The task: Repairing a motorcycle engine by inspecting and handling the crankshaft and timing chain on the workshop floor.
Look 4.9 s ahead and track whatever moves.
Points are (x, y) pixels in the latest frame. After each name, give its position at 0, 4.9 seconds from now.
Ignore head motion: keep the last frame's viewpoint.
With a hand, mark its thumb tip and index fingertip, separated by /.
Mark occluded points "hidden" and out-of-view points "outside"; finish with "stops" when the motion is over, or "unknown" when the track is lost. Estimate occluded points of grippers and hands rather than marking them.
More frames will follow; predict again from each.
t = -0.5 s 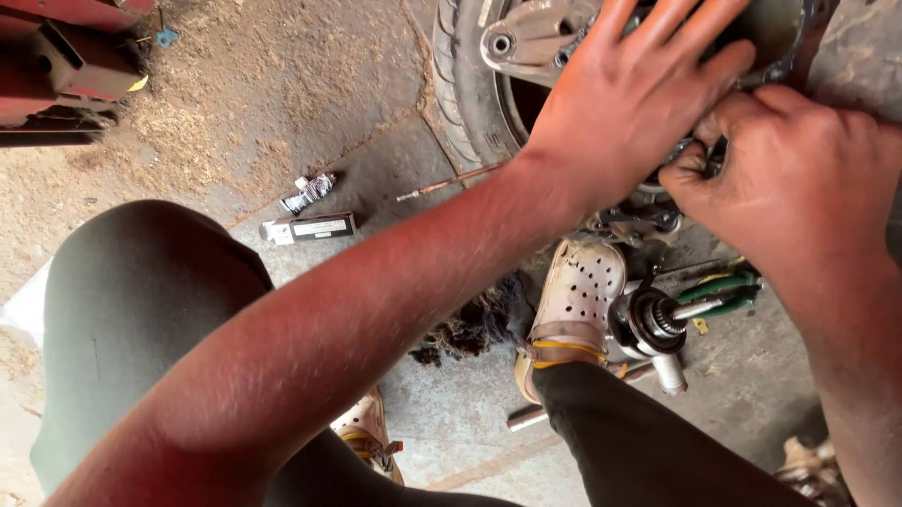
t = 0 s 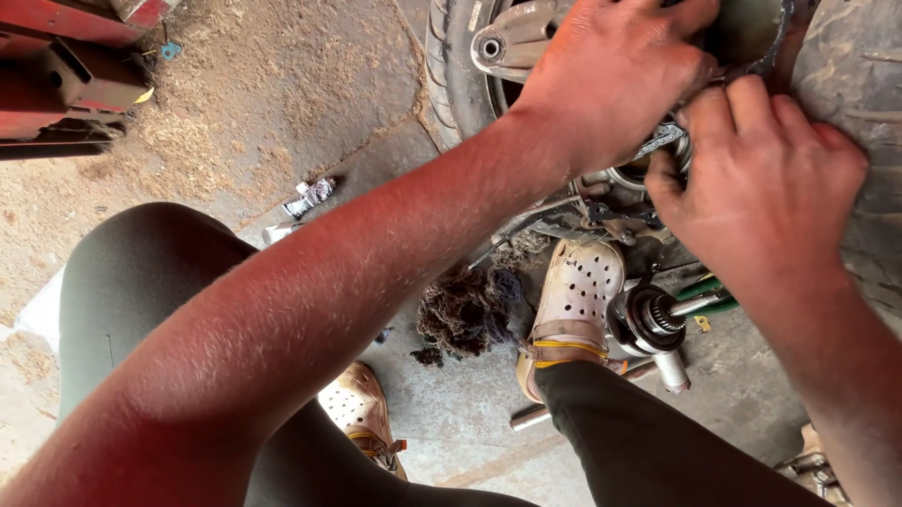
metal timing chain: (660, 138) (456, 152)
right hand: (682, 154)/(715, 138) (708, 182)/(665, 157)

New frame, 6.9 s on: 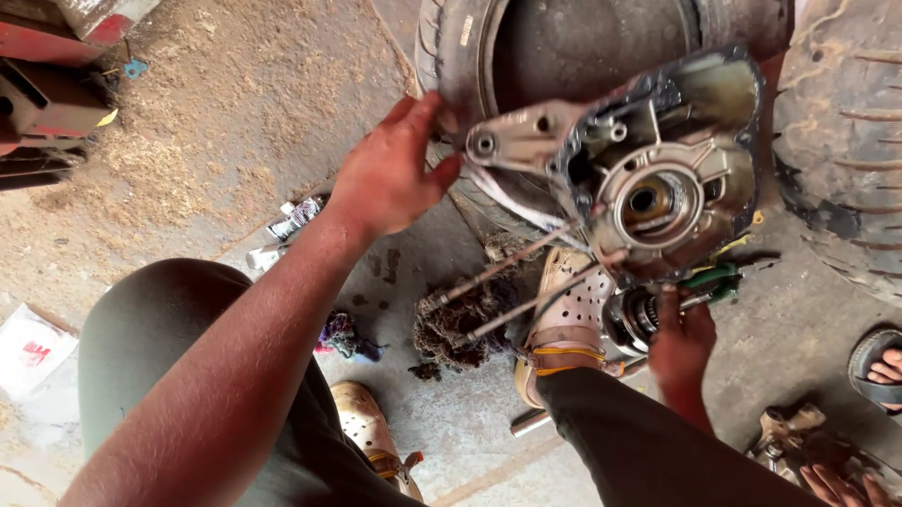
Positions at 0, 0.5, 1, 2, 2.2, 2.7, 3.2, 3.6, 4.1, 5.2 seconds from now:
metal timing chain: (519, 206) (519, 206) (519, 206) (519, 206) (519, 206) (519, 206) (519, 206) (519, 206) (533, 217) (538, 202)
steel crankshaft with connecting rod: (641, 315) (662, 336) (669, 319) (717, 194) (770, 227) (711, 352) (656, 322) (648, 333) stops
left hand: (451, 163)/(442, 108) (477, 228)/(476, 179) (479, 235)/(482, 198) (570, 280)/(583, 239) (636, 280)/(637, 225) (486, 216)/(480, 176) (498, 210)/(503, 158) (507, 199)/(501, 167) (512, 166)/(502, 156) (504, 162)/(492, 134)
right hand: (663, 293)/(665, 287) (704, 337)/(698, 321) (888, 456)/(850, 418) (868, 231)/(813, 224) (890, 256)/(833, 258) (775, 327)/(748, 334) (717, 280)/(693, 280) (722, 295)/(718, 296) (702, 242)/(674, 249) (647, 166)/(651, 143)

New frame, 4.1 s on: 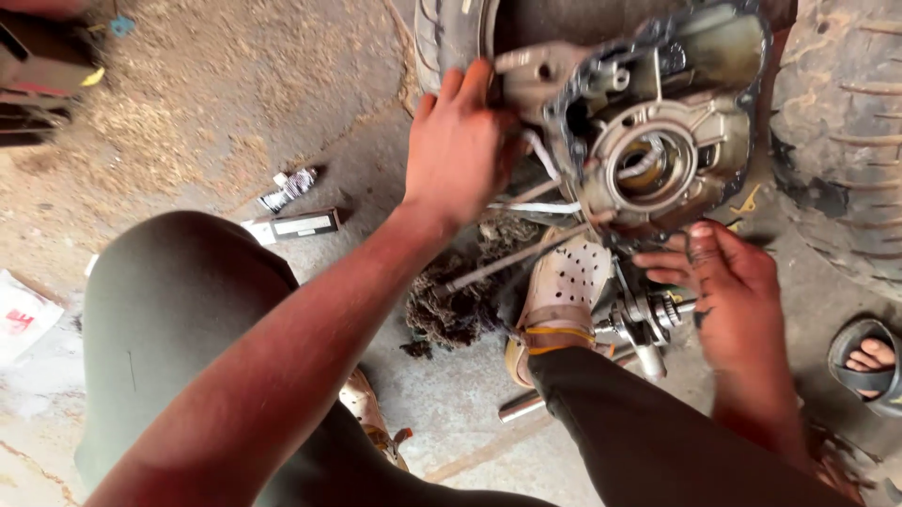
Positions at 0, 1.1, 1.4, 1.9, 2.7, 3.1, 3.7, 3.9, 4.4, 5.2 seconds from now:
metal timing chain: (543, 176) (539, 146) (544, 143) (524, 139) (457, 456) (546, 330) (602, 329) (604, 305) (622, 314) (606, 325)
left hand: (517, 149)/(508, 139) (509, 145)/(498, 117) (521, 149)/(506, 130) (489, 171)/(466, 160) outside (525, 313)/(521, 351) (574, 366)/(574, 324) (569, 352)/(572, 317) (578, 309)/(588, 281) (584, 355)/(576, 316)
right hand: (702, 228)/(674, 236) (651, 145)/(655, 122) (644, 161)/(645, 131) (674, 166)/(695, 145) (574, 471)/(536, 409) (550, 358)/(535, 316) (594, 367)/(607, 304) (599, 326)/(632, 280) (603, 333)/(677, 286) (667, 354)/(657, 333)

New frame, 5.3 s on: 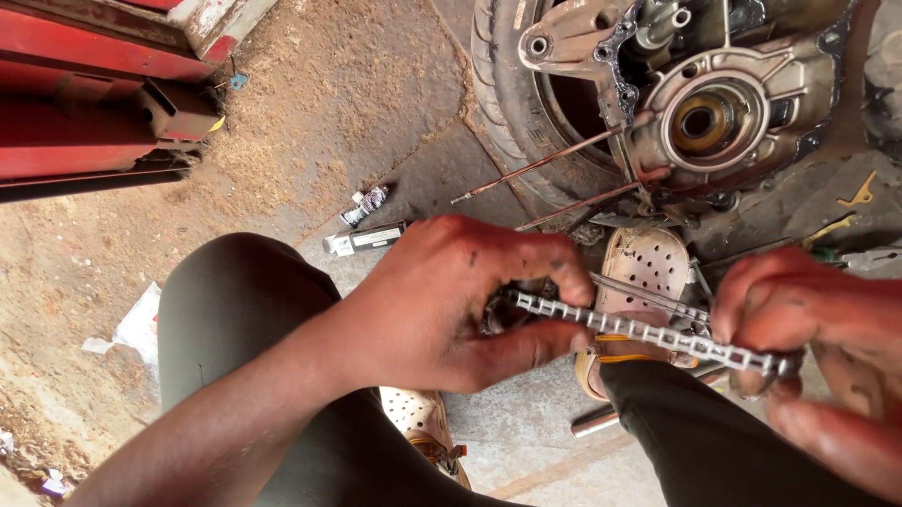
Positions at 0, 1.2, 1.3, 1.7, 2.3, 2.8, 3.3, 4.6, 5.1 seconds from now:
metal timing chain: (645, 328) (514, 244) (526, 241) (547, 204) (501, 156) (534, 110) (620, 146) hidden hidden
left hand: (578, 349)/(574, 309) (501, 226)/(520, 232) (499, 211)/(540, 206) (546, 184)/(557, 157) (581, 174)/(610, 145) (600, 165)/(593, 159) (615, 150)/(626, 139) (613, 63)/(633, 141) (550, 44)/(616, 139)
right hand: (760, 389)/(749, 376) (539, 248)/(489, 239) (546, 244)/(497, 229) (685, 212)/(694, 159) (676, 243)/(677, 213) (635, 246)/(640, 222) (636, 246)/(633, 225) (726, 160)/(705, 138) (735, 135)/(715, 112)

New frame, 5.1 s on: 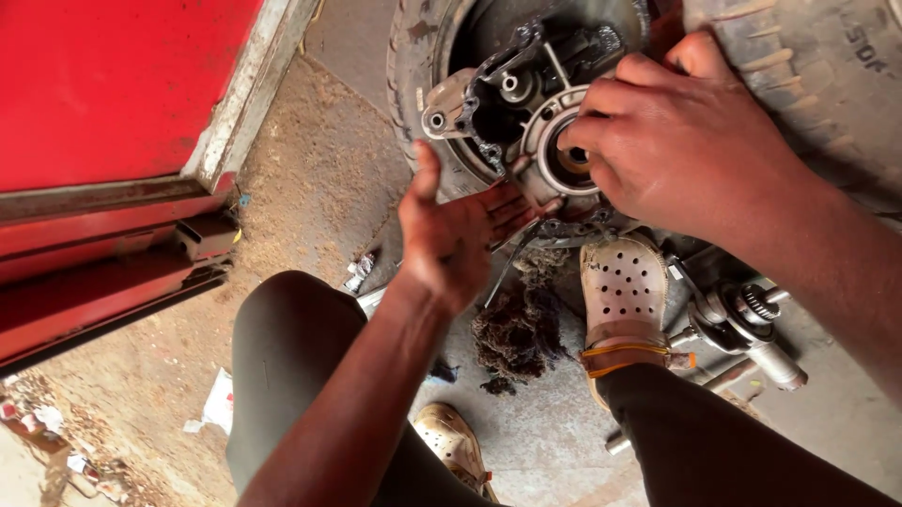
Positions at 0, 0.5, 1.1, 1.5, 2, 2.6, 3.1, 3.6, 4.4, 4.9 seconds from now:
metal timing chain: hidden hidden hidden hidden (423, 230) (430, 218) (516, 235) (487, 221) (523, 221) (525, 218)
left hand: (414, 146)/(531, 185) (439, 144)/(522, 182) (464, 160)/(520, 187) (467, 154)/(548, 182) (470, 153)/(553, 184) (485, 167)/(554, 178) (517, 216)/(526, 206) (474, 196)/(496, 201) (516, 213)/(528, 182) (494, 186)/(529, 179)
right hand: (606, 165)/(584, 149) (605, 191)/(581, 170) (602, 181)/(580, 171) (614, 345)/(608, 316) (525, 252)/(537, 227) (526, 230)/(509, 227) (508, 225)/(500, 219) (532, 196)/(518, 196) (544, 241)/(540, 206) (562, 235)/(543, 208)

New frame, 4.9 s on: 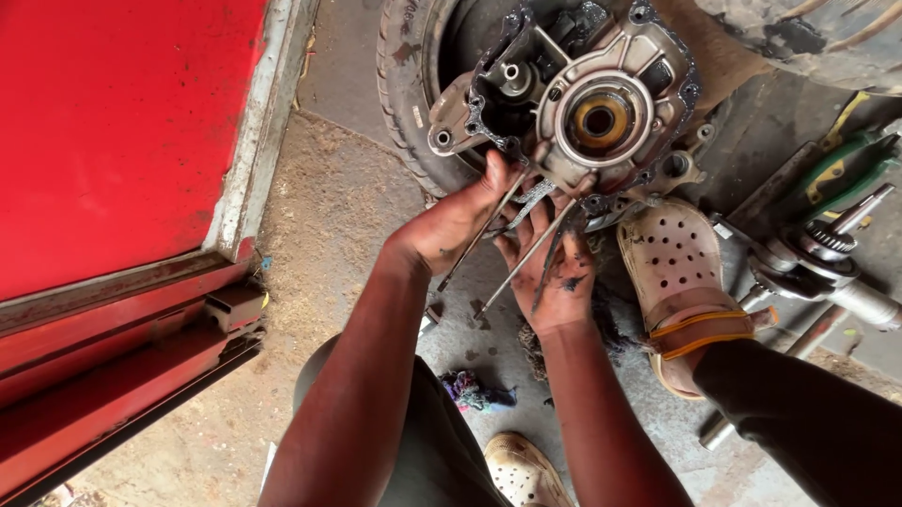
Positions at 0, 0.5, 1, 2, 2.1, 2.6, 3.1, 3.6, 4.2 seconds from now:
metal timing chain: (533, 200) (529, 199) (517, 188) (542, 133) (549, 137) (566, 94) (494, 181) (492, 180) (503, 176)
left hand: (495, 163)/(528, 167) (500, 129)/(531, 126) (490, 122)/(539, 128) (472, 161)/(481, 143) (451, 167)/(453, 128) (527, 121)/(528, 100) (525, 126)/(529, 85) (547, 104)/(542, 68) (551, 85)/outside
right hand: (574, 209)/(548, 189) (724, 83)/(724, 71) (602, 121)/(617, 98) (602, 127)/(623, 95) (603, 121)/(622, 87) (594, 110)/(612, 79) (591, 103)/(590, 104) (596, 85)/(592, 82) (582, 131)/(592, 101)

